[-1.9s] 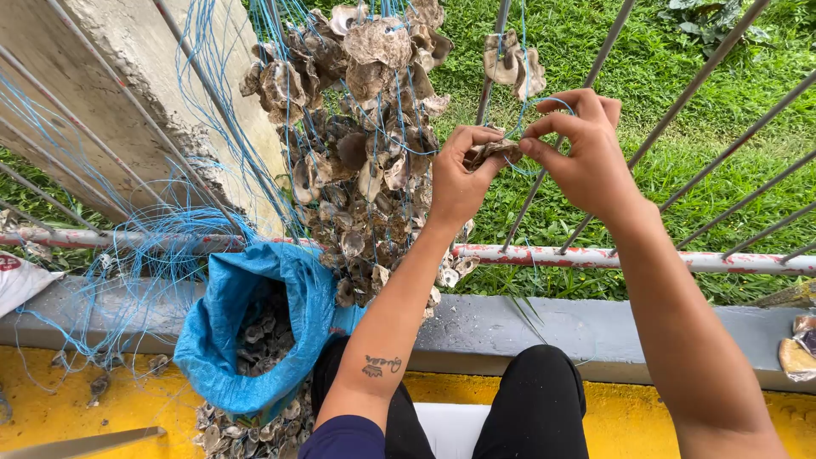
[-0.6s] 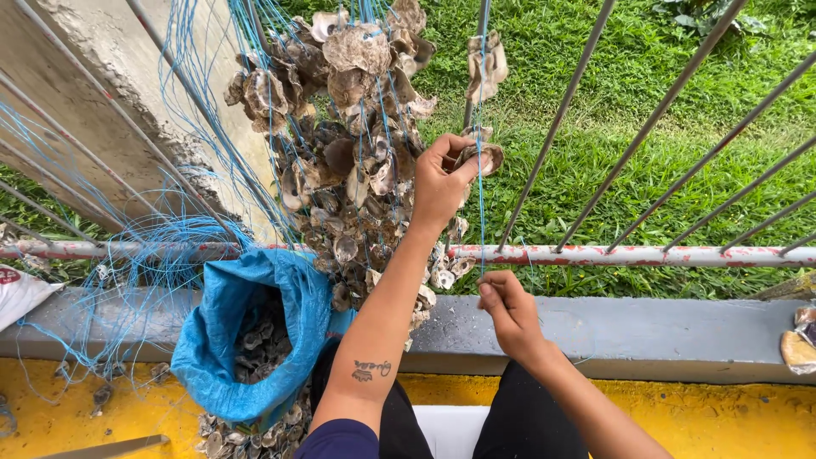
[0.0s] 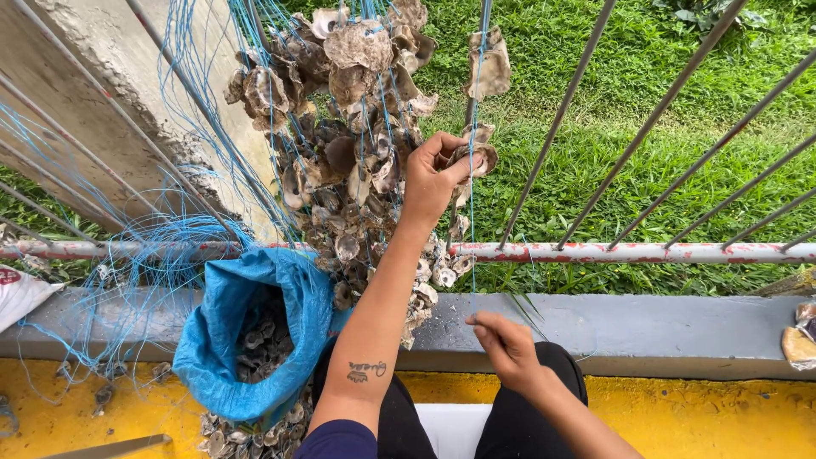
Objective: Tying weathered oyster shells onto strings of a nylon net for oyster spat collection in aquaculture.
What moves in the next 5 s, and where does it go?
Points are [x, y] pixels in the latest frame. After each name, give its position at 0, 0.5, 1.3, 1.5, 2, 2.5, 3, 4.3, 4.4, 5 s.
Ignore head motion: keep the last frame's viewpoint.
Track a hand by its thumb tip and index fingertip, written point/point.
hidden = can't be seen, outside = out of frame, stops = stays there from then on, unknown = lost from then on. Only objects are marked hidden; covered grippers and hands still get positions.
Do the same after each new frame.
blue nylon string: [473, 236] [484, 252] [468, 217] [478, 218] [497, 213] [482, 206] [466, 224] [508, 274] [508, 265] [510, 264]
brown oyster shell: [476, 159] [493, 173] [473, 136] [473, 136] [471, 133] [470, 130] [464, 135] stops
left hand: [477, 156]/[471, 152] [492, 171]/[486, 163] [484, 256]/[483, 258] [487, 262]/[487, 263] [495, 285]/[493, 282] [490, 289]/[488, 285] [482, 275]/[482, 275] [280, 319]/[277, 319] [279, 334]/[272, 335] [275, 327]/[274, 326]
right hand: [479, 330]/[472, 320] [484, 345]/[480, 335] [486, 280]/[493, 267] [485, 324]/[484, 318] [479, 136]/[481, 125] [482, 138]/[478, 158] [490, 289]/[488, 294] [554, 301]/[538, 299] [546, 301]/[534, 300] [560, 298]/[545, 292]

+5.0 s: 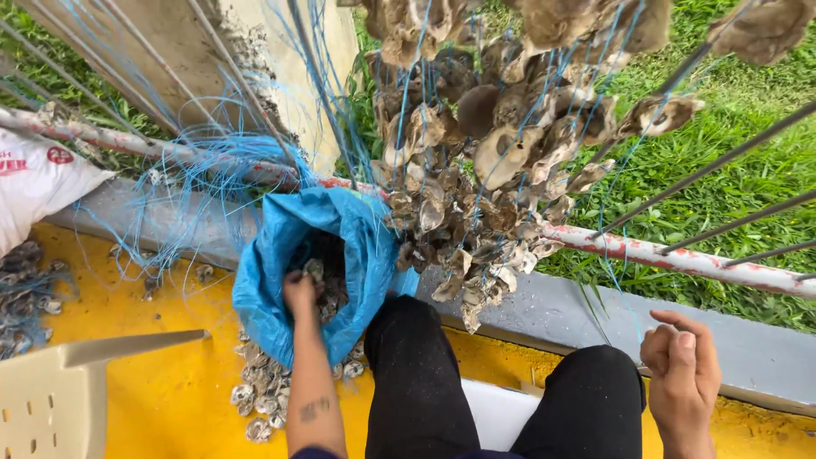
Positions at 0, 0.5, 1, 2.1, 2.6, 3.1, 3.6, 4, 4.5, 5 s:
blue nylon string: [615, 274] [618, 280] [642, 273] [647, 277] [620, 277] [630, 292] [650, 355] [596, 254] [576, 240] [628, 208]
greenish-white oyster shell: hidden [476, 272] [548, 279] [574, 308] [595, 340] [595, 376] [586, 305] [553, 223] [567, 227] [587, 226]
left hand: [309, 270]/[308, 268] [466, 289]/[458, 257] [519, 293]/[532, 267] [542, 308]/[560, 286] [577, 342]/[589, 315] [611, 367]/[606, 334] [588, 310]/[592, 299] [565, 208]/[559, 198] [578, 224]/[583, 210] [590, 234]/[596, 217]
right hand: [677, 332]/[657, 320] [618, 318]/[610, 303] [617, 321]/[616, 309] [619, 330]/[616, 321] [625, 337]/[613, 309] [628, 355]/[592, 337] outside [675, 387]/[702, 318] [582, 247]/[583, 238] [620, 243]/[610, 236]

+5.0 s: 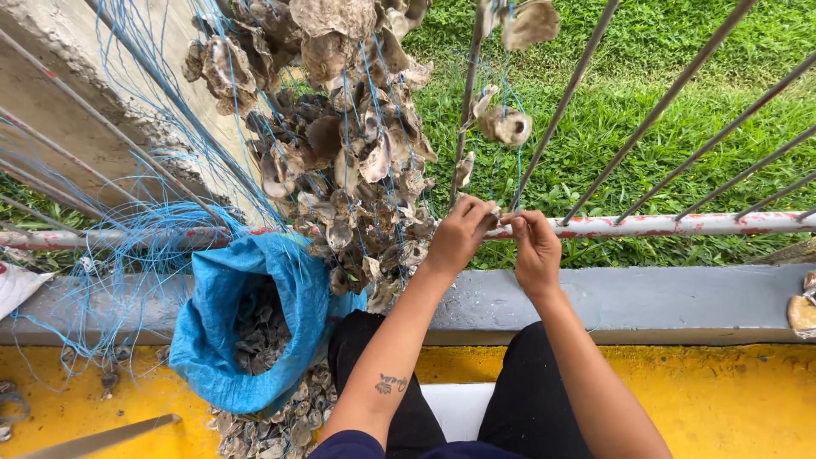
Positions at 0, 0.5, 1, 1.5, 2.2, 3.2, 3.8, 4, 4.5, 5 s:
blue nylon string: [516, 191] [499, 178] [506, 192] [485, 174] [491, 185] [516, 194] [494, 255] [493, 254] [495, 268] [495, 247]
greenish-white oyster shell: [490, 214] [460, 174] [473, 191] [469, 212] [486, 226] [502, 231] [495, 231] [492, 230] [493, 238] [480, 225]
left hand: [494, 220]/[494, 205] [466, 167]/[458, 159] [481, 190]/[473, 181] [476, 216]/[480, 201] [497, 226]/[491, 209] [503, 233]/[504, 215] [497, 228]/[492, 216] [498, 226]/[489, 214] [501, 236]/[495, 224] [491, 231]/[485, 211]
right hand: [517, 222]/[509, 218] [500, 199]/[490, 196] [529, 194]/[530, 185] [493, 196]/[492, 185] [511, 215]/[503, 206] [513, 242]/[521, 232] [490, 297]/[497, 292] [501, 301]/[499, 292] [495, 316]/[489, 313] [502, 289]/[496, 283]

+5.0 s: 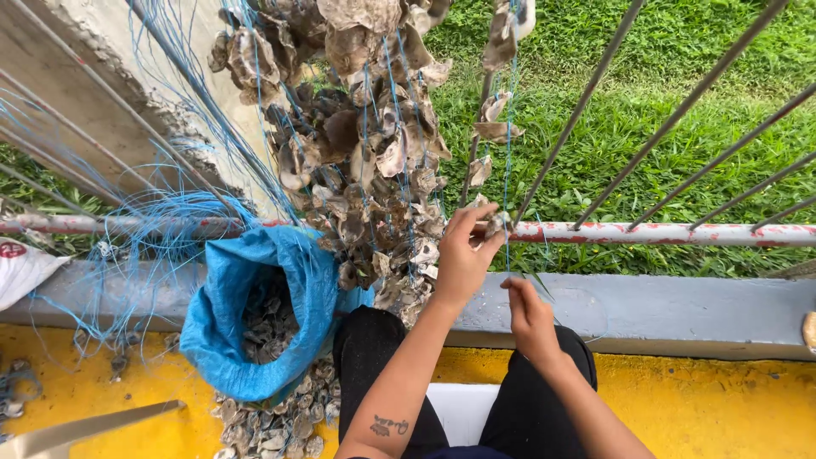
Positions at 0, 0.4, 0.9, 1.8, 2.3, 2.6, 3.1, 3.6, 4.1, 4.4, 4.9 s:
blue nylon string: [507, 249] [484, 211] [496, 216] [541, 243] [536, 244] [507, 251] [506, 244] [494, 250] [504, 241] stops
greenish-white oyster shell: [495, 224] [478, 174] stops
small beige oyster shell: hidden hidden hidden hidden hidden hidden [272, 283] [344, 265] [440, 277] [437, 276] [443, 281]
left hand: [504, 232]/[499, 211] [493, 238]/[475, 212] [499, 228]/[499, 228] [303, 290]/[309, 289] [291, 295]/[294, 284] [299, 292]/[298, 295] [265, 287]/[259, 271] [330, 278]/[330, 261] [418, 281]/[436, 270] [420, 288]/[426, 293] [417, 290]/[427, 274]
right hand: [512, 291]/[506, 285] [493, 238]/[487, 232] [500, 264]/[497, 254] [592, 274]/[585, 278] [549, 287]/[543, 286] [542, 291]/[536, 287] [538, 289]/[531, 284] [503, 290]/[497, 283] [479, 287]/[477, 280] [484, 288]/[484, 285] [481, 292]/[481, 289]

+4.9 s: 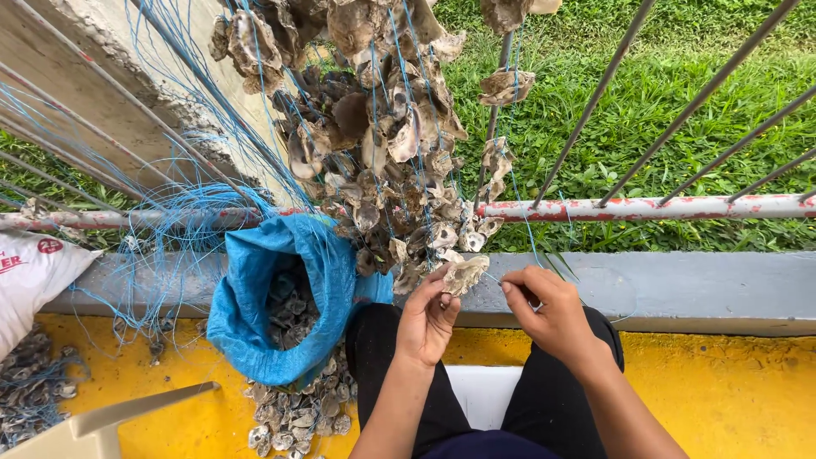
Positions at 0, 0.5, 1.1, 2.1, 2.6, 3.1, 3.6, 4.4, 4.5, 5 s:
blue nylon string: [530, 236] [525, 236] [520, 238] [511, 240] [514, 235] [514, 225] [506, 213] [523, 229] [522, 235] [506, 288]
small beige oyster shell: [465, 274] [494, 299] [494, 304] [499, 206] [501, 198] [499, 242] [487, 254] [509, 275] [506, 277] [506, 268]
left hand: [438, 284]/[448, 267] [468, 301]/[477, 284] [511, 313]/[499, 289] [504, 210]/[492, 202] [499, 204]/[494, 186] [502, 244]/[500, 232] [500, 256]/[496, 243] [514, 262]/[510, 247] [512, 262]/[507, 249] [506, 263]/[500, 254]
right hand: [506, 287]/[505, 284] [492, 306]/[498, 272] [494, 306]/[495, 297] [518, 268]/[517, 264] [518, 262]/[519, 259] [526, 243]/[526, 238] [516, 241]/[506, 229] [516, 252]/[523, 245] [513, 263]/[521, 255] [510, 327]/[509, 319]

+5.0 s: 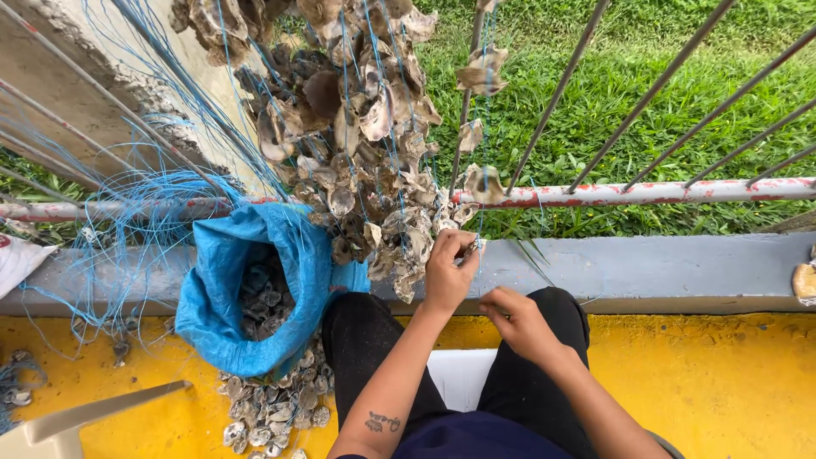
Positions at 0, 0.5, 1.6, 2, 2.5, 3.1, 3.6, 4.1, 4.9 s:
blue nylon string: [479, 274] [482, 286] [468, 254] [477, 252] [503, 262] [504, 259] [503, 256] [493, 218] [508, 216]
small beige oyster shell: [473, 245] [474, 246] [414, 229] stops
white oyster shell: hidden hidden hidden hidden hidden hidden [292, 243] [438, 250] [473, 282]
left hand: [479, 250]/[473, 241] [479, 253]/[475, 244] [472, 268]/[474, 273] [472, 281]/[481, 289] [282, 269]/[288, 270] [286, 287]/[285, 295] [290, 269]/[293, 257] [414, 267]/[425, 254] [455, 281]/[470, 281]
right hand: [484, 312]/[482, 304] [495, 329]/[486, 324] [494, 285]/[487, 275] [485, 292]/[472, 290] [492, 291]/[489, 287] [492, 293]/[489, 286] [484, 294]/[479, 287] [476, 278]/[475, 272] [488, 292]/[487, 288]

